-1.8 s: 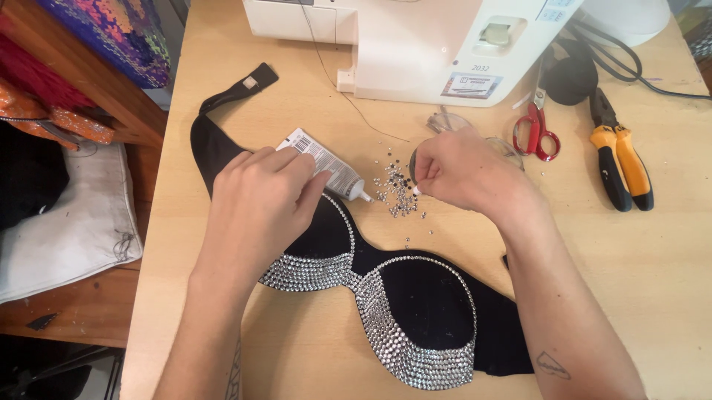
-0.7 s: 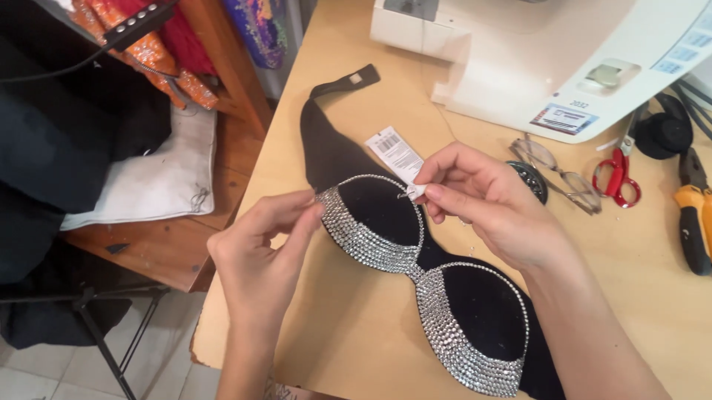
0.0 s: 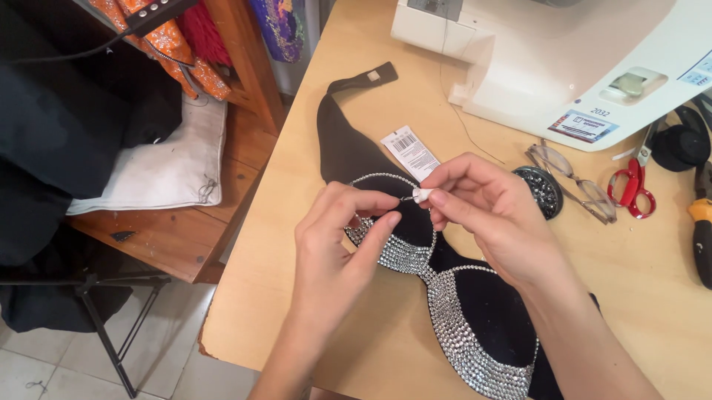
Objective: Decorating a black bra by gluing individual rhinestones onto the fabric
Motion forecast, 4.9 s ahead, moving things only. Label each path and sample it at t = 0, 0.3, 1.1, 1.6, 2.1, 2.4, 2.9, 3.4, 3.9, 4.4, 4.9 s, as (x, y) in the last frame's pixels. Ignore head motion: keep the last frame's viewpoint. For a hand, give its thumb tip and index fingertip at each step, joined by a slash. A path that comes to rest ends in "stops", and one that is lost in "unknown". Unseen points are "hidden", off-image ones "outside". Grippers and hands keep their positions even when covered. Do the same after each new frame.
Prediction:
small white glue cap with pin: (422, 194) (424, 196) (419, 200) (430, 198) (421, 207) (420, 209) (423, 212) (428, 203) (399, 201) (389, 212) (383, 214)
tiny silver rhinestone: (402, 200) (403, 200) hidden hidden hidden hidden hidden (409, 206) (386, 202) (379, 217) hidden
left hand: (394, 214)/(393, 206) (399, 212)/(396, 202) (403, 211)/(398, 200) (402, 210)/(396, 204) (409, 215)/(401, 207) (410, 217)/(404, 210) (415, 222)/(410, 212) (377, 210)/(371, 194) (330, 214)/(314, 238) (375, 237)/(348, 209) (372, 236)/(362, 209)
right hand: (431, 198)/(427, 191) (432, 200)/(429, 191) (429, 199)/(424, 196) (440, 196)/(434, 195) (433, 210)/(436, 202) (430, 216)/(436, 205) (431, 212)/(436, 207) (437, 208)/(438, 194) (411, 206)/(406, 197) (402, 206)/(391, 208) (399, 209)/(385, 213)

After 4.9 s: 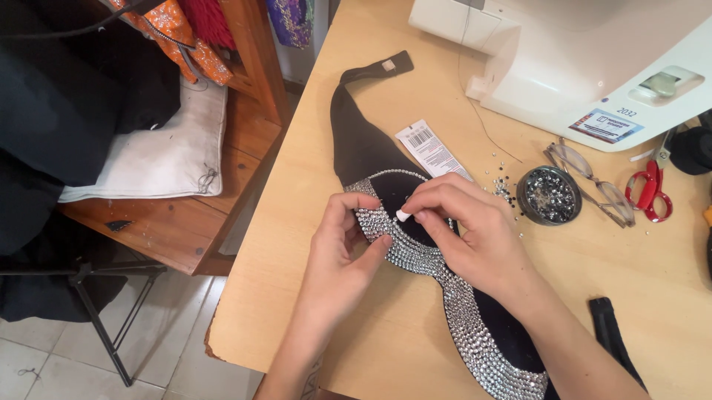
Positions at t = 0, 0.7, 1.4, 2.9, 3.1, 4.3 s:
left hand: (387, 235)/(377, 208) (378, 216)/(381, 208) (373, 227)/(378, 214) (390, 217)/(371, 209) (389, 218)/(371, 209) (393, 214)/(378, 207)
right hand: (420, 209)/(405, 213) (417, 200)/(402, 208) (413, 204)/(405, 201) (406, 204)/(399, 197) (404, 206)/(402, 198) (412, 208)/(418, 201)

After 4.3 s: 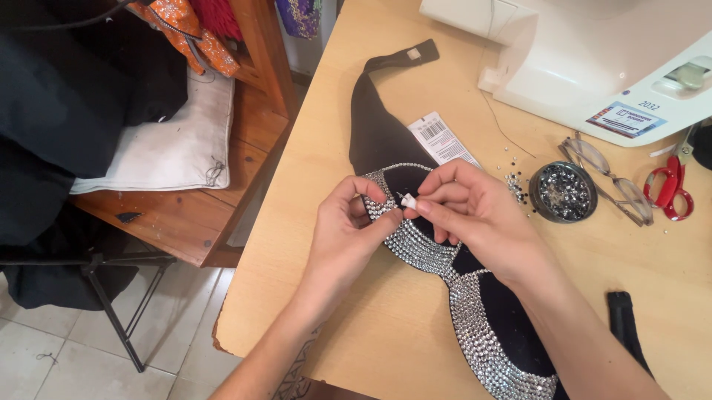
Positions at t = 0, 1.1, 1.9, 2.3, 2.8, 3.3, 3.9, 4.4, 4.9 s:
small white glue cap with pin: (409, 201) (424, 190) (549, 130) (496, 151) (439, 175) (423, 199) (417, 212) stops
left hand: (399, 210)/(383, 203) (393, 217)/(385, 205) (400, 207)/(376, 204) (379, 196)/(378, 200) (372, 212)/(376, 197) (385, 213)/(378, 199) (402, 221)/(385, 193) stops
right hand: (418, 205)/(425, 198) (433, 194)/(433, 184) (562, 143)/(572, 122) (498, 170)/(498, 143) (446, 188)/(440, 179) (425, 212)/(416, 192) (424, 225)/(422, 206) stops

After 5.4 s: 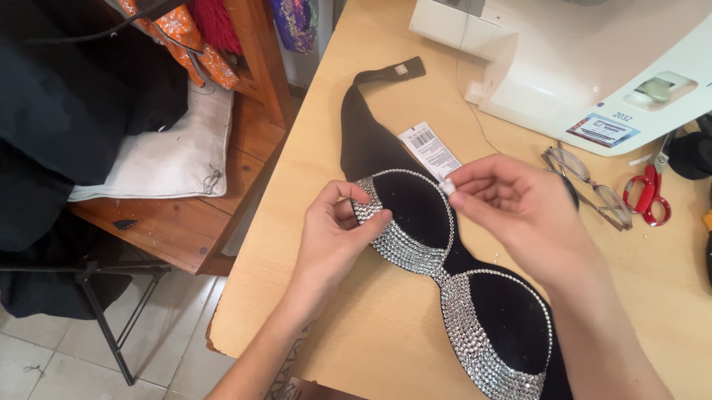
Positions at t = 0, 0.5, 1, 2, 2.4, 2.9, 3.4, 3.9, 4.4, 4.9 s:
small white glue cap with pin: (447, 187) (414, 202) (403, 213) (541, 206) (505, 208) (497, 204) (496, 205) (496, 205) (499, 204) (510, 198)
left hand: (388, 213)/(367, 205) (380, 219)/(369, 200) (382, 220)/(373, 199) (434, 183)/(415, 207) (481, 172)/(463, 189) (479, 160)/(455, 190) (481, 156)/(452, 190) (483, 151)/(450, 193) (479, 152)/(450, 191) (474, 154)/(452, 183)
right hand: (451, 203)/(449, 181) (414, 211)/(416, 193) (410, 221)/(402, 210) (556, 208)/(544, 211) (511, 214)/(507, 208) (504, 209)/(497, 204) (506, 210)/(499, 205) (505, 211)/(499, 206) (508, 210)/(502, 205) (519, 205)/(512, 199)

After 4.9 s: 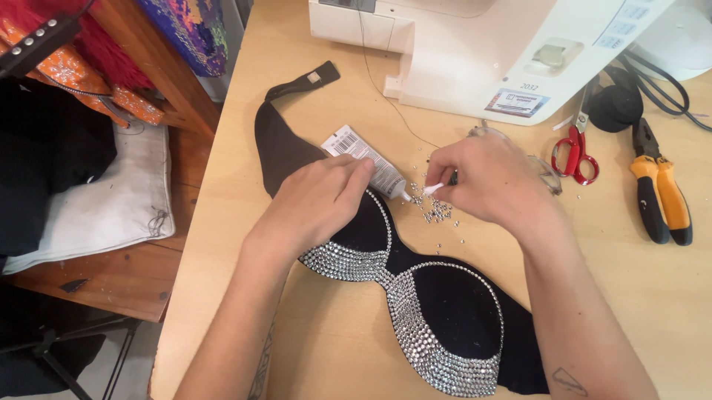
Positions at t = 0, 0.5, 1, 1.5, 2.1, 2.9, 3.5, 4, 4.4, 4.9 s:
small white glue cap with pin: (432, 189) (430, 201) (426, 199) (429, 189) (461, 191) (439, 182) (443, 175) (373, 196) (332, 216) (325, 221)
tiny silver rhinestone: hidden hidden hidden hidden hidden hidden hidden (359, 206) (316, 225) (317, 233)
left hand: (369, 158)/(369, 187) (375, 170)/(376, 192) (376, 171)/(376, 193) (378, 172)/(375, 194) (372, 157)/(338, 172) (369, 155)/(334, 183) (364, 142)/(340, 171) (293, 156)/(295, 155) (239, 231)/(252, 225) (322, 251)/(286, 210)
right hand: (441, 195)/(434, 189) (438, 211)/(433, 203) (433, 206)/(429, 201) (438, 196)/(432, 191) (467, 193)/(470, 190) (461, 171)/(440, 178) (456, 172)/(444, 177) (379, 195)/(381, 191) (335, 219)/(332, 203) (333, 215)/(321, 210)

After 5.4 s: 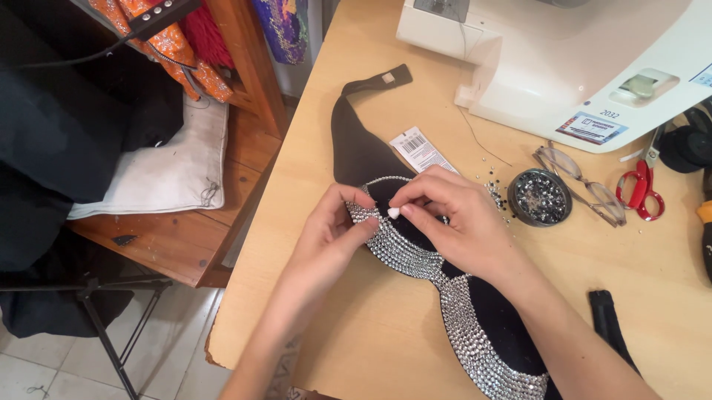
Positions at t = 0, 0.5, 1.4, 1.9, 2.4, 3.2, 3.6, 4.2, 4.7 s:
small white glue cap with pin: (394, 212) (395, 216) (395, 217) (395, 217) (393, 218) (395, 218) (395, 219) (394, 220) (408, 204)
right hand: (404, 208)/(391, 203) (408, 208)/(393, 211) (405, 215)/(393, 210) (406, 215)/(395, 210) (405, 215)/(396, 213) (406, 217)/(399, 213) (406, 221)/(399, 212) (405, 215)/(405, 213) (416, 195)/(419, 199)

